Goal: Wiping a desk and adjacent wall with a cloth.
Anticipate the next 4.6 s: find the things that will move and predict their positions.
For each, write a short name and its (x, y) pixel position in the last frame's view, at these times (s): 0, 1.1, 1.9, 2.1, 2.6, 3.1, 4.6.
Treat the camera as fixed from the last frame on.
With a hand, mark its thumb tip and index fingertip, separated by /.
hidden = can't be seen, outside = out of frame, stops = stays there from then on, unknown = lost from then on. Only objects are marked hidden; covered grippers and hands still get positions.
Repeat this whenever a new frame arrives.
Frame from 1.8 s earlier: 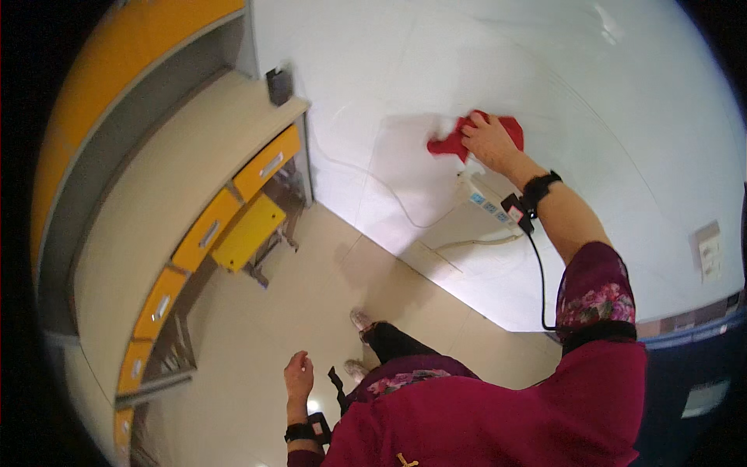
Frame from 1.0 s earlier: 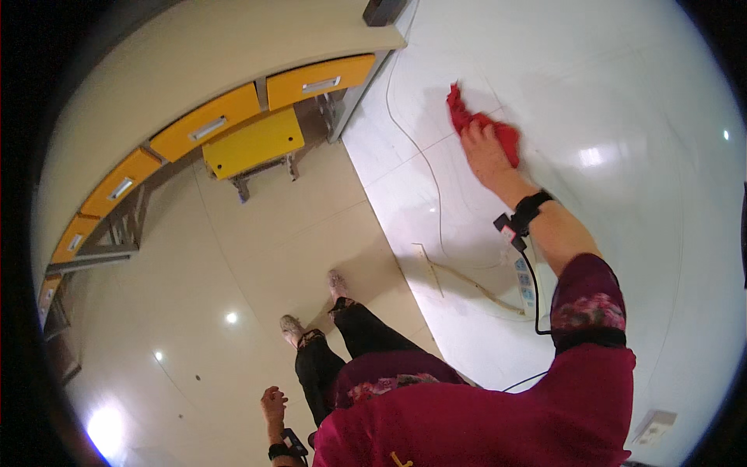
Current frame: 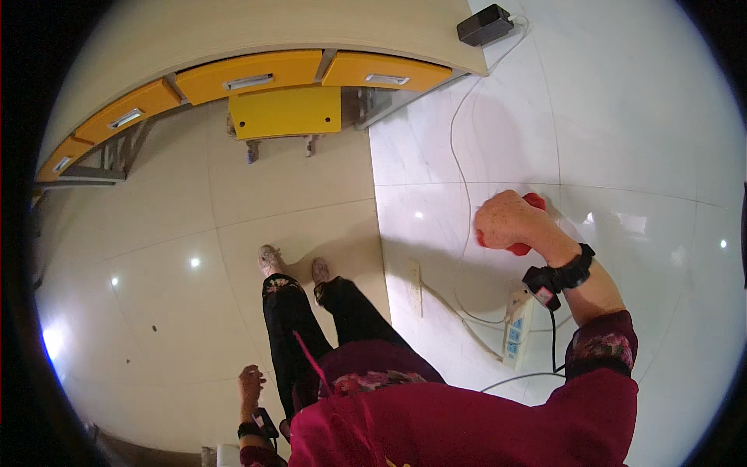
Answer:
red cloth: (519, 219) (446, 223) (439, 147) (406, 191) (387, 226) (420, 124) (397, 281)
left hand: (255, 372)/(257, 367) (265, 395)/(268, 392) (257, 382)/(259, 379) (254, 375)/(256, 372) (278, 367)/(280, 364) (285, 415)/(286, 416) (245, 419)/(243, 417)
right hand: (495, 237)/(495, 233) (431, 224)/(433, 217) (437, 160)/(441, 152) (405, 199)/(410, 200) (389, 223)/(393, 224) (419, 131)/(421, 123) (384, 287)/(386, 274)

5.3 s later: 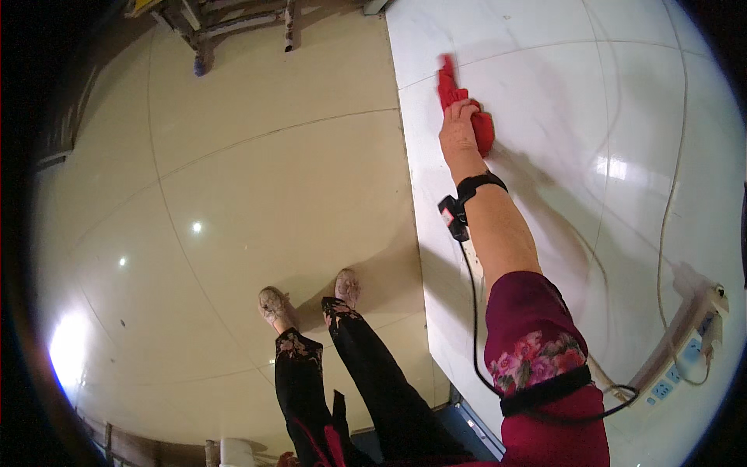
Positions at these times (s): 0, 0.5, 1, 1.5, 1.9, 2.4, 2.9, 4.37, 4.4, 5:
red cloth: (465, 107) (461, 131) (477, 85) (525, 119) (409, 289) (287, 248) hidden hidden hidden hidden
left hand: (297, 462)/(296, 455) outside/(297, 462) (282, 461)/(283, 455) (274, 456)/(274, 450) (231, 434)/(231, 425) (169, 406)/(168, 389) (123, 358)/(129, 348) unknown
right hand: (456, 126)/(461, 111) (457, 150)/(460, 134) (474, 109)/(478, 91) (523, 150)/(525, 127) (421, 291)/(419, 277) (291, 225)/(282, 201) unknown

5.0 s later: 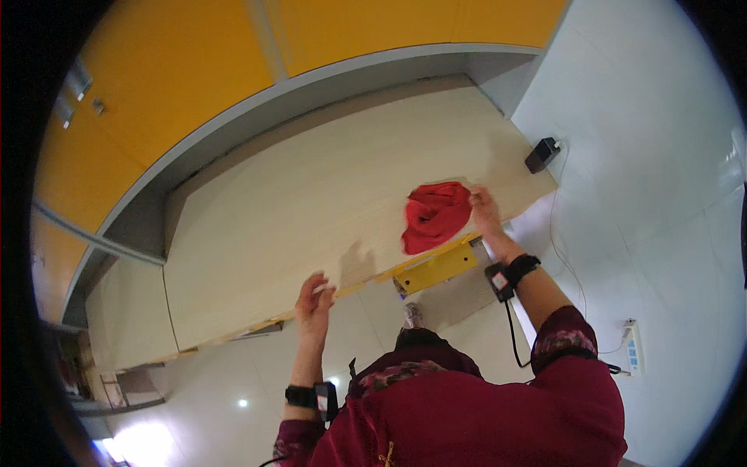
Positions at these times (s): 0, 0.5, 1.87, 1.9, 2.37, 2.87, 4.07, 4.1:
red cloth: (437, 215) (364, 256) (442, 264) (448, 261) (404, 272) (384, 268) (460, 237) (466, 232)
left hand: (329, 291)/(321, 276) (311, 307)/(305, 297) (340, 284)/(336, 254) (341, 285)/(335, 254) (337, 282)/(326, 249) stops
right hand: (467, 196)/(468, 190) (379, 261)/(371, 247) (447, 269)/(451, 265) (446, 266)/(451, 261) (405, 268)/(408, 261) (376, 266)/(375, 261) (448, 237)/(459, 233) (453, 234)/(462, 230)

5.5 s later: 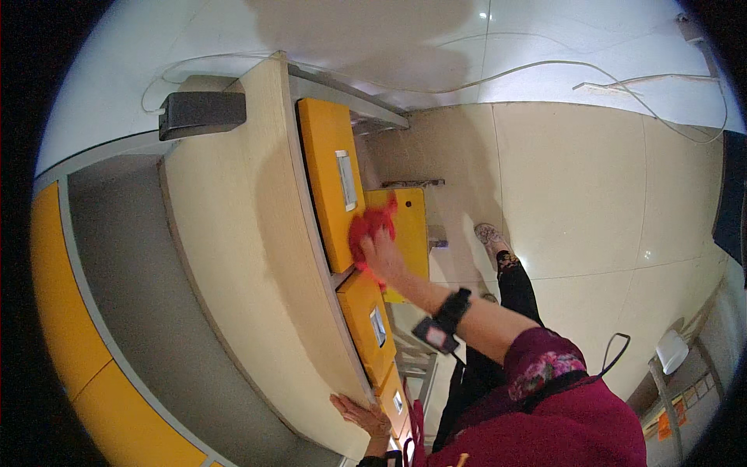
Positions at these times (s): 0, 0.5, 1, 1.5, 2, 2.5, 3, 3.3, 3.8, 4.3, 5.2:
red cloth: (370, 233) (359, 239) (387, 343) (397, 365) (403, 360) (411, 396) (406, 407) (412, 415) (436, 398) (416, 413) (408, 403)
left hand: (373, 403)/(340, 396) (374, 400)/(341, 394) (374, 411)/(345, 404) (412, 437)/(381, 444) (419, 435)/(385, 441) (498, 445)/(487, 443) (544, 421)/(544, 416) (543, 422)/(542, 417) (537, 421)/(535, 416) (550, 410)/(548, 404) (536, 416)/(534, 411)
right hand: (362, 238)/(366, 228) (350, 272)/(361, 247) (384, 357)/(389, 341) (391, 364)/(392, 358) (395, 349)/(389, 343) (408, 389)/(405, 385) (396, 406)/(392, 400) (411, 419)/(402, 407) (431, 396)/(418, 393) (416, 410)/(391, 407) (417, 401)/(392, 404)

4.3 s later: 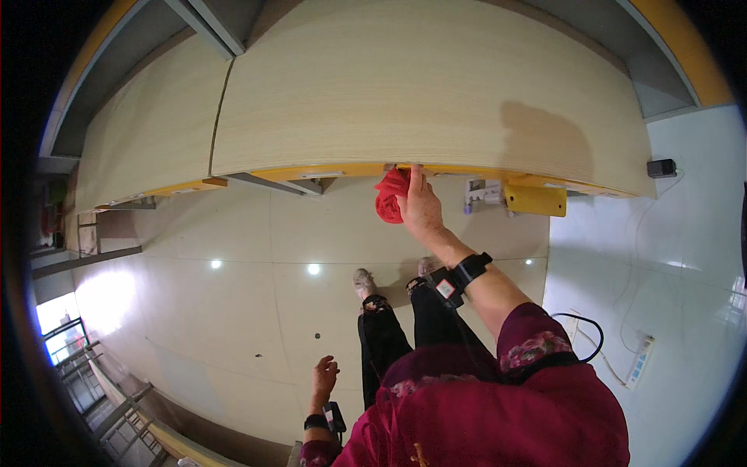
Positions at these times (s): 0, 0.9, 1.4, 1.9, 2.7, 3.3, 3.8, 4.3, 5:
red cloth: (392, 195) (421, 187) (413, 189) (410, 191) (417, 191) (449, 187) (452, 204) (381, 206) (353, 229)
left hand: (334, 364)/(332, 357) (313, 351)/(312, 345) (316, 347)/(314, 340) (316, 352)/(314, 344) (322, 345)/(320, 339) (315, 355)/(313, 348) (318, 336)/(315, 328) (322, 341)/(319, 334) (313, 341)/(313, 334)
right hand: (401, 196)/(418, 164) (419, 199)/(423, 167) (411, 190)/(407, 166) (421, 192)/(414, 165) (431, 189)/(422, 164) (444, 186)/(453, 165) (430, 203)/(432, 178) (385, 216)/(384, 193) (371, 224)/(368, 201)

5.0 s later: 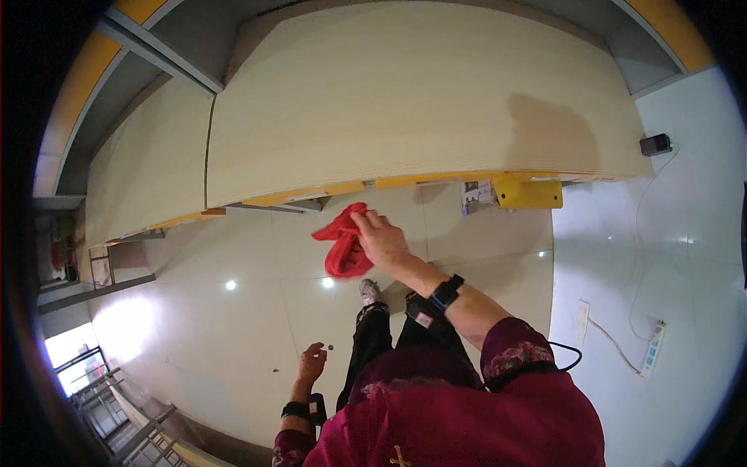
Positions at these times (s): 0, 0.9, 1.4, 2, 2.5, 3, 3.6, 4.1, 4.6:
red cloth: (345, 242) (383, 189) (494, 187) (486, 175) (448, 183) (329, 245) (262, 217) (279, 229) (276, 239)
left hand: (322, 350)/(321, 343) (327, 334)/(325, 326) (326, 336)/(324, 330) (311, 332)/(309, 325) (306, 317)/(305, 309) (305, 362)/(303, 355) (308, 374)/(307, 368) (323, 389)/(322, 384) (308, 384)/(308, 378)
right hand: (362, 236)/(357, 215) (384, 203)/(386, 182) (499, 195)/(505, 177) (473, 180)/(489, 168) (426, 186)/(435, 172) (343, 222)/(353, 204) (270, 189)/(276, 183) (277, 205)/(280, 200) (276, 221)/(276, 220)

